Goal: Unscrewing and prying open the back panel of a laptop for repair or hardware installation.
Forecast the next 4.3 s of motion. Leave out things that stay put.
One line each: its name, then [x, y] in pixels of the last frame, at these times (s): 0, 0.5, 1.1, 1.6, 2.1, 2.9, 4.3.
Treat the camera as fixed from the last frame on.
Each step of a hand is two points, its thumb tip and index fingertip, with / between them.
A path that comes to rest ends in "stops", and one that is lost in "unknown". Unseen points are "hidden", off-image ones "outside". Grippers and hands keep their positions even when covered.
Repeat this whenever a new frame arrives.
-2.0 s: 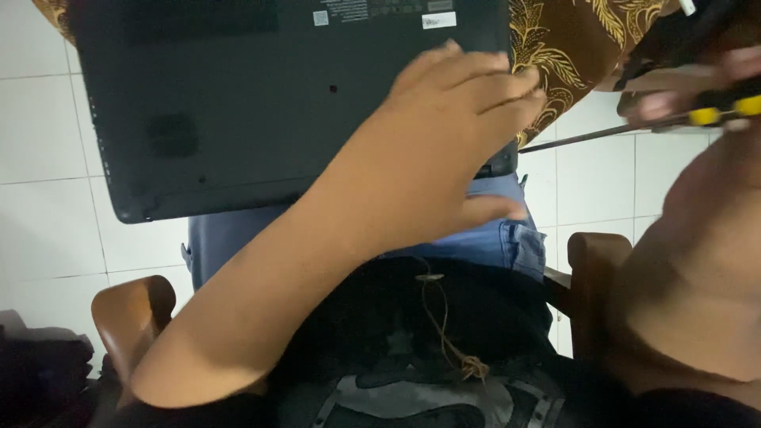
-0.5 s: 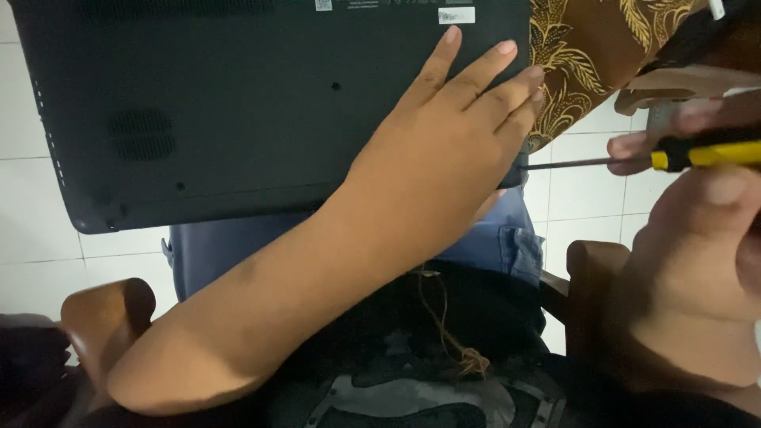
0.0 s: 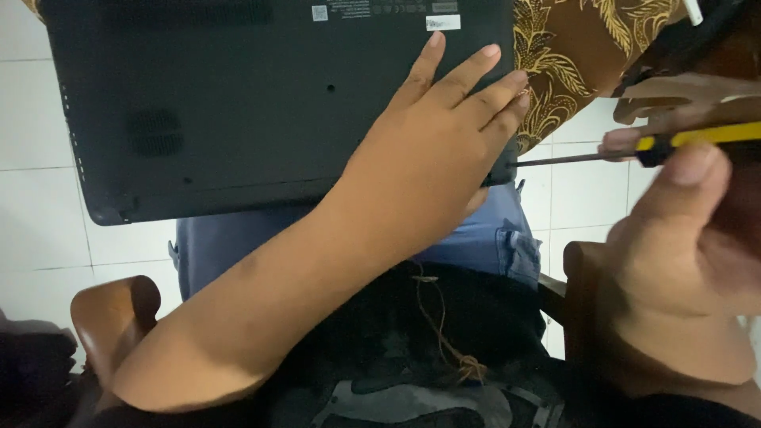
black laptop: [283, 62] [285, 65] [291, 56] [306, 60] [266, 92] [287, 25] [323, 22]
yellow and black screwdriver: [642, 150] [671, 162] [684, 94] [527, 118] [543, 102] [496, 178] outside
left hand: [487, 184]/[528, 96] [490, 180]/[530, 100] [502, 213]/[525, 116] [256, 248]/[284, 236] [123, 167]/[148, 123] outside outside
right hand: [701, 136]/[683, 133] [758, 173]/[693, 138] [653, 94]/[646, 76] [496, 130]/[522, 132] [510, 114]/[503, 104] [466, 197]/[490, 173] outside

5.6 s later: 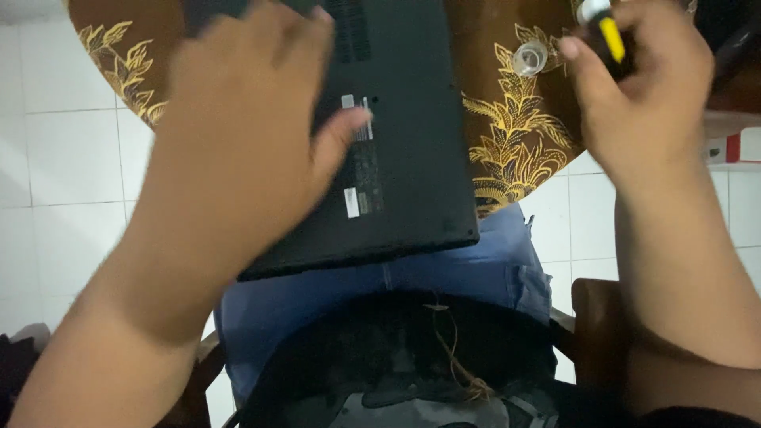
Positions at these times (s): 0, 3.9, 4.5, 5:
black laptop: [327, 83] [327, 83] [327, 83] [313, 93]
yellow and black screwdriver: [606, 36] [700, 177] [646, 120] [649, 205]
left hand: [366, 112]/[332, 24] [480, 241]/[503, 229] [491, 188]/[480, 156] [427, 243]/[447, 170]
right hand: [566, 47]/[598, 48] outside/[712, 198] [709, 124]/[668, 111] [700, 179]/[667, 155]

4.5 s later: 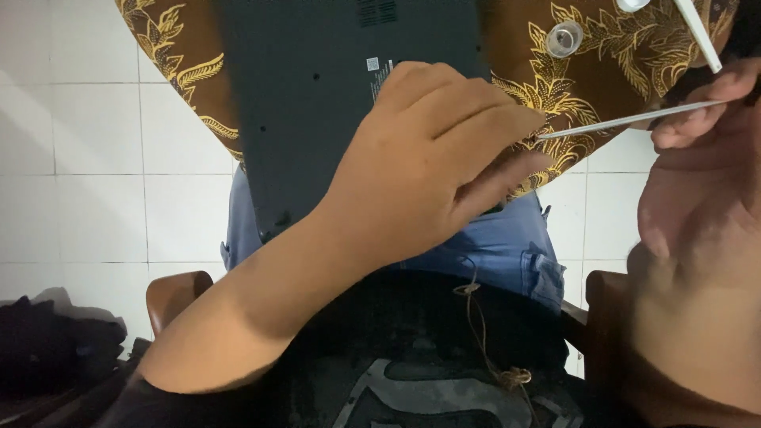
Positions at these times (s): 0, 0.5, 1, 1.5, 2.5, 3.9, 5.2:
black laptop: [357, 59] [355, 68] [353, 79] [351, 79] [357, 70] stops
yellow and black screwdriver: [702, 107] [694, 195] [663, 212] [634, 201] [599, 197] [612, 189] [572, 205]
left hand: [546, 162]/[538, 129] [459, 225]/[487, 151] [464, 211]/[483, 158] [454, 195]/[483, 154] [497, 204]/[509, 208] [544, 210]/[543, 203] [539, 207]/[542, 191]
right hand: outside/[725, 99] [753, 169]/[717, 145] [652, 232]/[629, 217] [622, 196]/[608, 202] [540, 188]/[634, 160] [568, 188]/[611, 130] [554, 223]/[628, 135]

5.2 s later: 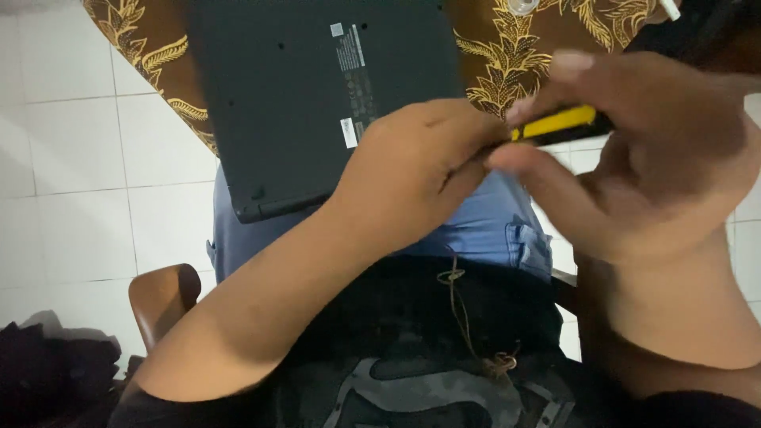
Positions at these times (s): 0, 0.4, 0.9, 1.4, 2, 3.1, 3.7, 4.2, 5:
black laptop: [321, 36] [321, 36] [321, 36] [321, 36] [287, 39] [296, 77] [302, 74] [300, 76] [320, 49]
yellow and black screwdriver: [529, 131] [533, 112] [520, 119] [519, 120] [485, 136] [562, 14] outside outside [651, 132]
left hand: [505, 150]/[507, 135] [494, 148]/[508, 128] [495, 149]/[495, 137] [395, 276]/[403, 272] [265, 181]/[264, 142] [153, 115]/[171, 82] [169, 76]/[109, 48] [165, 76]/[56, 1] [575, 95]/[600, 91]
right hand: [516, 154]/[572, 48] [545, 133]/[576, 15] [523, 127]/[538, 58] [493, 121]/[494, 115] [447, 158]/[448, 148] [544, 16]/outside [543, 7]/outside [542, 6]/outside [587, 102]/[618, 108]

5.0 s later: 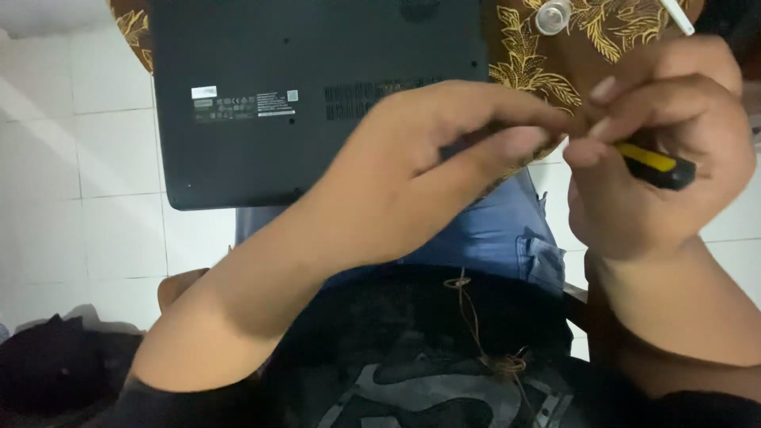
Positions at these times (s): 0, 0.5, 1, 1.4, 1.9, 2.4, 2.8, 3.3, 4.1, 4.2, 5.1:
black laptop: [319, 83] [319, 83] [319, 83] [319, 83] [319, 83] [319, 83] [319, 83] [319, 83] [305, 89] [305, 90] [317, 82]
yellow and black screwdriver: [636, 158] [642, 182] [684, 177] [671, 141] [667, 132] [676, 79] [673, 71] [683, 91] [651, 176] [652, 176] [648, 189]
left hand: [535, 134]/[574, 124] [570, 155]/[583, 162] [457, 78]/[464, 92] [458, 93]/[469, 111] [464, 101]/[476, 115] [487, 112]/[485, 112] [495, 114]/[491, 109] [471, 207]/[464, 109] [452, 206]/[461, 128] [454, 203]/[460, 129] [462, 217]/[453, 123]
right hand: [575, 128]/[605, 133] [560, 167]/[595, 157] [674, 166]/[672, 177] [633, 243]/[711, 164] [701, 152]/[690, 115] [732, 91]/[709, 54] [740, 90]/[713, 41] [693, 113]/[708, 84] [671, 149]/[656, 178] [669, 150]/[659, 169] [657, 229]/[638, 215]

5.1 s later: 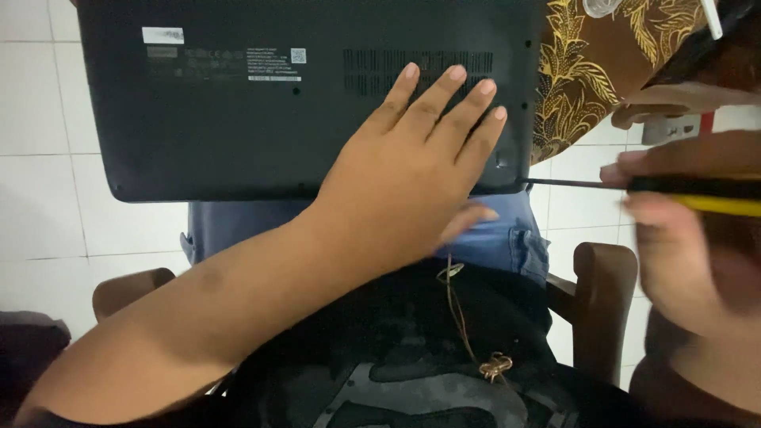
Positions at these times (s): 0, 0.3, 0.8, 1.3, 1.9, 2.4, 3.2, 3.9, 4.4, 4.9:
black laptop: [315, 48] [315, 48] [315, 48] [315, 48] [324, 43] [309, 32] [306, 32] [309, 37] outside [588, 31]
yellow and black screwdriver: [648, 188] [645, 169] [657, 184] [635, 135] [544, 181] [522, 194] [522, 191] [518, 194] [562, 199] [638, 254]
left hand: [490, 217]/[500, 113] [557, 178]/[579, 179] [573, 182]/[565, 197] [185, 26]/outside [100, 54]/[137, 88] [52, 80]/[86, 49] [9, 89]/[60, 52] outside/[48, 72] [49, 55]/[69, 7] [115, 25]/[260, 25]
right hand: [652, 227]/[636, 213] [619, 183]/[710, 124] [656, 204]/[665, 127] [606, 146]/[624, 88] [515, 184]/[515, 179] [497, 204]/[510, 187] [507, 201]/[502, 184] [499, 198]/[505, 189] [542, 201]/[538, 190] [662, 214]/[643, 223]

